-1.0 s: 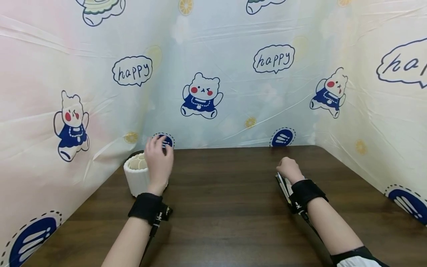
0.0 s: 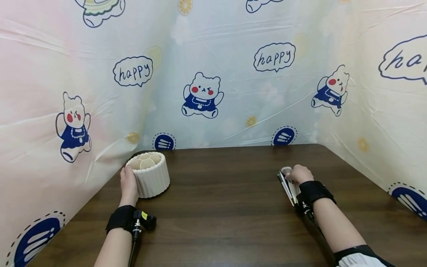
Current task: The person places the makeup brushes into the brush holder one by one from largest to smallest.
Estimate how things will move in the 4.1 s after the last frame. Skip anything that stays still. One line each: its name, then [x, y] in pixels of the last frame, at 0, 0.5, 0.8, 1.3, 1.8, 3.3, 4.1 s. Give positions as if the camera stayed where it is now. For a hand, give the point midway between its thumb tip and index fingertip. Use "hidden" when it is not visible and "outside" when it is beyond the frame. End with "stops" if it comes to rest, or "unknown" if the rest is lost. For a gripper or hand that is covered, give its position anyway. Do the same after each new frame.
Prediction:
cream ribbed brush holder: [149, 176] [150, 176] [157, 176] [172, 174] hidden [228, 183] [232, 185]
large fluffy cream-handled brush: [291, 183] [290, 183] [290, 183] [290, 182] [289, 168] [246, 137] [239, 153]
left hand: [117, 165] [121, 164] [130, 163] [145, 162] unknown
right hand: [285, 180] [284, 180] [284, 181] [283, 180] [282, 164] [242, 130] [229, 157]

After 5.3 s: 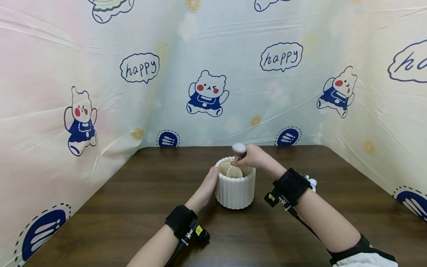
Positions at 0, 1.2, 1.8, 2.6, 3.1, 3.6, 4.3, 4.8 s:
lavender makeup brush: [314, 185] [314, 185] [314, 185] [314, 185] [312, 197] [312, 197] [312, 197] [312, 186]
right hand: [231, 162] [238, 160] [284, 159] [311, 177] [307, 186] stops

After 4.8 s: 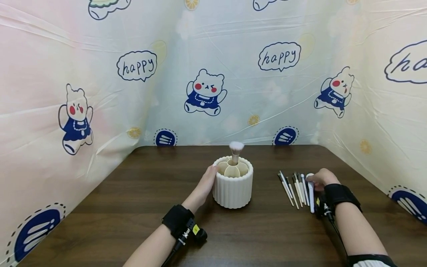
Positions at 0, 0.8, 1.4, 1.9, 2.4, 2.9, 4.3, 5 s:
lavender makeup brush: [310, 185] [310, 166] [296, 150] [279, 144] [270, 144] [266, 144] [257, 143] [251, 147]

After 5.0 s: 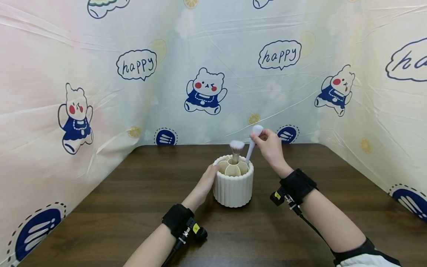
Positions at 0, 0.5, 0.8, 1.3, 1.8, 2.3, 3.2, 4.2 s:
lavender makeup brush: [252, 146] [249, 152] [247, 155] [245, 157] [245, 158] [242, 154] stops
right hand: [247, 136] [243, 146] [241, 149] [240, 153] [239, 154] [245, 160] [241, 176] [244, 172]

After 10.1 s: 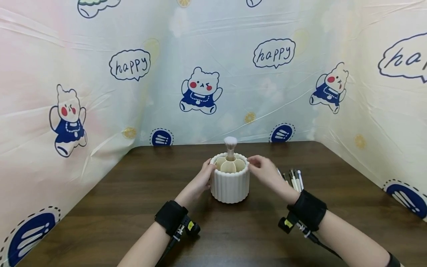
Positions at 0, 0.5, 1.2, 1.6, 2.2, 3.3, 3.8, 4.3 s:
slim beige brush with dark bristles: [294, 182] [294, 182] [294, 182] [296, 185] [298, 187] [294, 156] [274, 136] [257, 137]
right hand: [244, 162] [275, 160] [292, 180] [295, 180] [293, 182] [290, 151] [270, 131] [253, 134]

